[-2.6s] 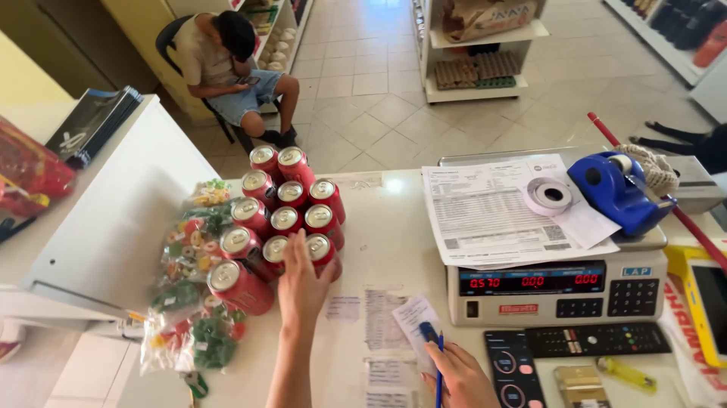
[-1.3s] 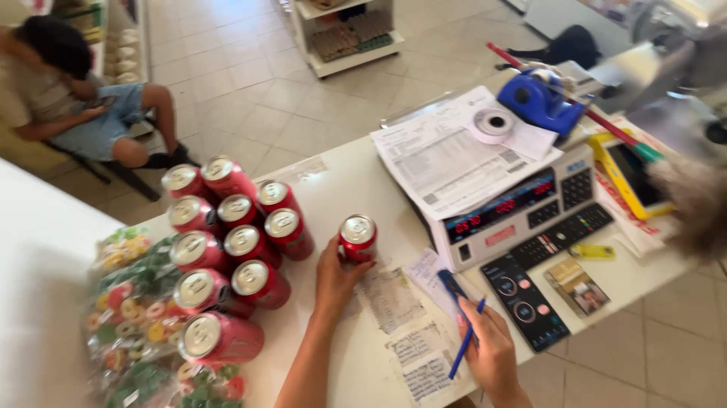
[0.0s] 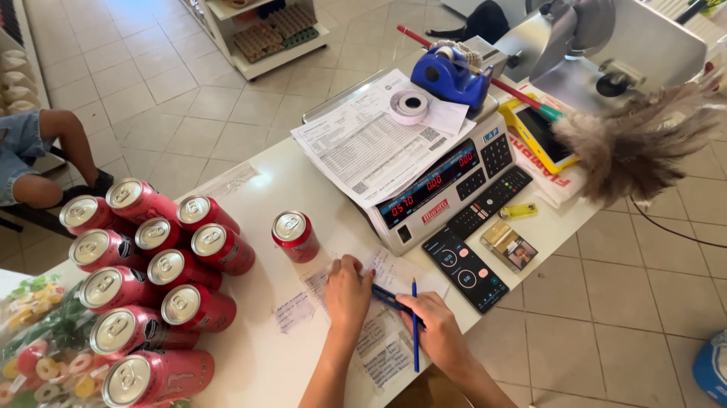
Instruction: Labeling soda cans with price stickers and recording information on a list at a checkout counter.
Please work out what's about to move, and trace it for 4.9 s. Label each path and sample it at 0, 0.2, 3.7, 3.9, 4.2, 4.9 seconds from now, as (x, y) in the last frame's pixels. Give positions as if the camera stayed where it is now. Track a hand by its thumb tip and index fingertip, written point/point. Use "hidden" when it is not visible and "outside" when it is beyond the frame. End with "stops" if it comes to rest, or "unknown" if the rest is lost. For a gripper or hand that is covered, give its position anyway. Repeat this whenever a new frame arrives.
blue pen: (415, 325) (422, 328) (409, 125) (388, 208) (372, 350) (374, 343)
blue utility knife: (394, 301) (397, 304) (420, 295) stops
roll of white price stickers: (409, 107) (409, 107) (396, 107) (355, 179) (342, 347) (289, 310)
handwritten paper list: (400, 275) (403, 278) (345, 308) stops
right hand: (401, 315)/(398, 297) (409, 317)/(405, 297) (398, 122)/(396, 118) (402, 193)/(369, 204) (352, 335)/(353, 343) (342, 343)/(345, 337)

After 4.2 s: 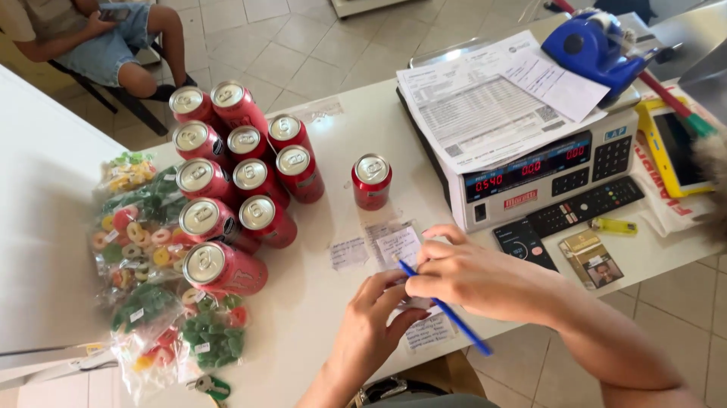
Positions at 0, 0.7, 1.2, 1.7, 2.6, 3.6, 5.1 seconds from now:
blue pen: (444, 307) (430, 301) (433, 290) (439, 290) (444, 282) stops
roll of white price stickers: (411, 295) (357, 245) (363, 240) (369, 235) stops
left hand: (423, 307)/(412, 288) (374, 260)/(357, 249) (376, 253)/(358, 249) (397, 288)/(403, 285) (401, 296)/(406, 291) stops
right hand: (427, 287)/(427, 294) (402, 291)/(405, 287) (417, 278)/(416, 274) (425, 275)/(423, 272) (408, 277)/(420, 287) (404, 278)/(417, 290) (408, 273)/(422, 288)

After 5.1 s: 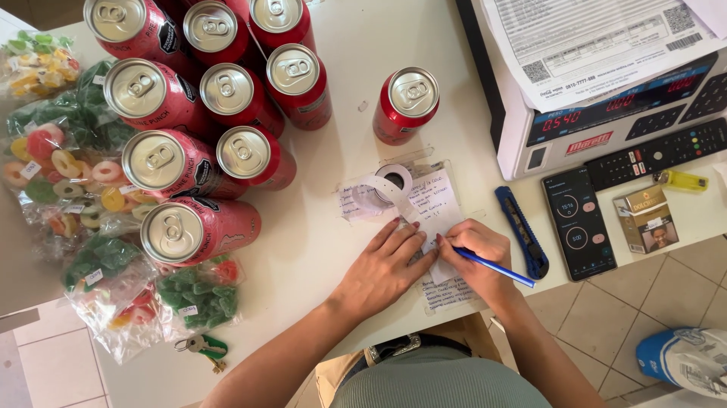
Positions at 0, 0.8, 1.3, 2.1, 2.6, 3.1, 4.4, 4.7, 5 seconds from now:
blue pen: (492, 264) (501, 230) (502, 242) stops
small white price sticker: hidden hidden hidden hidden (429, 254) (438, 259) (415, 125) stops
left hand: (425, 260)/(434, 253) (423, 261)/(432, 254) (424, 262)/(433, 256) (427, 245)/(436, 231) (426, 243)/(419, 219) (415, 231)/(406, 213) (416, 234)/(410, 220) stops
right hand: (437, 234)/(453, 253) (473, 223)/(483, 242) (436, 251)/(447, 233) (433, 252)/(442, 240) (430, 257)/(428, 253) (442, 249)/(439, 257) (417, 123)/(426, 124) (406, 127)/(454, 94) (396, 128)/(428, 73)

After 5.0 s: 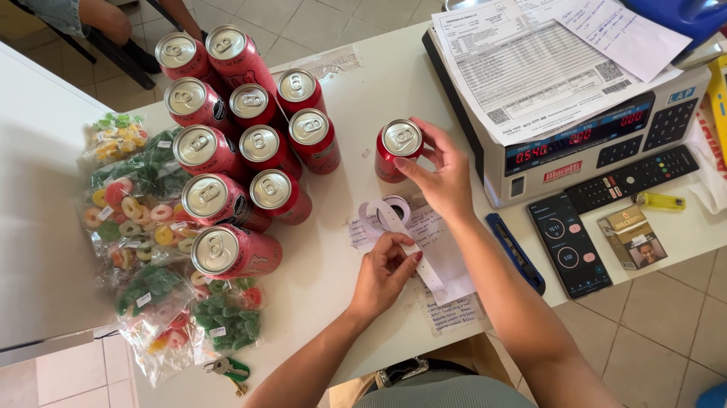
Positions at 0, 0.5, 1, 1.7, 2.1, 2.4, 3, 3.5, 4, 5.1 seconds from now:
red soda can: (399, 150) (399, 150) (399, 150) (399, 150) (399, 150) (399, 150) (398, 152) (397, 153) (403, 114) (408, 51)
small white price sticker: (407, 161) (407, 162) (407, 162) (407, 162) (407, 162) (407, 162) (406, 163) (408, 164) (412, 122) (419, 39)
right hand: (390, 164)/(413, 122) (412, 156)/(418, 125) (391, 169)/(414, 123) (404, 164)/(415, 125) (401, 166)/(412, 121) (408, 159)/(414, 120) (393, 175)/(412, 122) (394, 174)/(409, 123) (387, 142)/(424, 98) (459, 255)/(483, 251)

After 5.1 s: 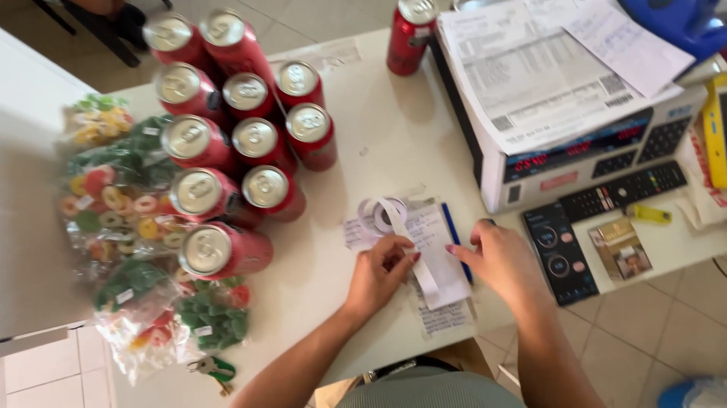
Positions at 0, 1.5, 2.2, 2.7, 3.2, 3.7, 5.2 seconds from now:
blue pen: (457, 240) (471, 294) (468, 279) (466, 280) (470, 279) (470, 279) (477, 278)
right hand: (446, 252)/(470, 249) (433, 272)/(433, 280) (423, 263)/(431, 271) stops

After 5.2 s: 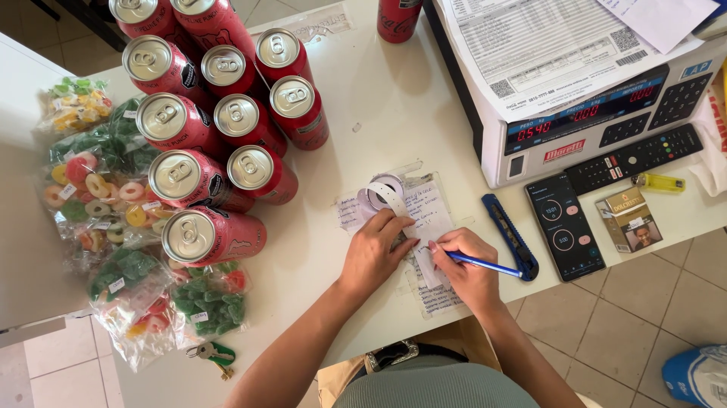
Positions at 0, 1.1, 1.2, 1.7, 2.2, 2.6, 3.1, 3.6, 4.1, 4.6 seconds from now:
blue pen: (480, 263) (496, 231) (468, 208) (452, 210) (452, 210) (452, 210) (452, 210) (452, 210) hidden hidden
small white price sticker: hidden hidden hidden hidden (410, 252) (418, 256) (312, 127) (303, 122) (307, 121) hidden
left hand: (414, 239)/(410, 224) (413, 239)/(411, 223) (412, 239)/(410, 224) (405, 235)/(397, 215) (403, 238)/(393, 215) (395, 230)/(386, 217) (406, 238)/(402, 221) (402, 236)/(400, 220) (404, 239)/(404, 224) (407, 241)/(405, 227)
right hand: (428, 244)/(437, 256) (457, 236)/(462, 243) (461, 232)/(474, 232) (423, 251)/(423, 245) (412, 250)/(407, 252) (416, 257)/(420, 254) (319, 128)/(330, 124) (299, 120)/(314, 111) (296, 127)/(295, 66) (316, 109)/(309, 81)

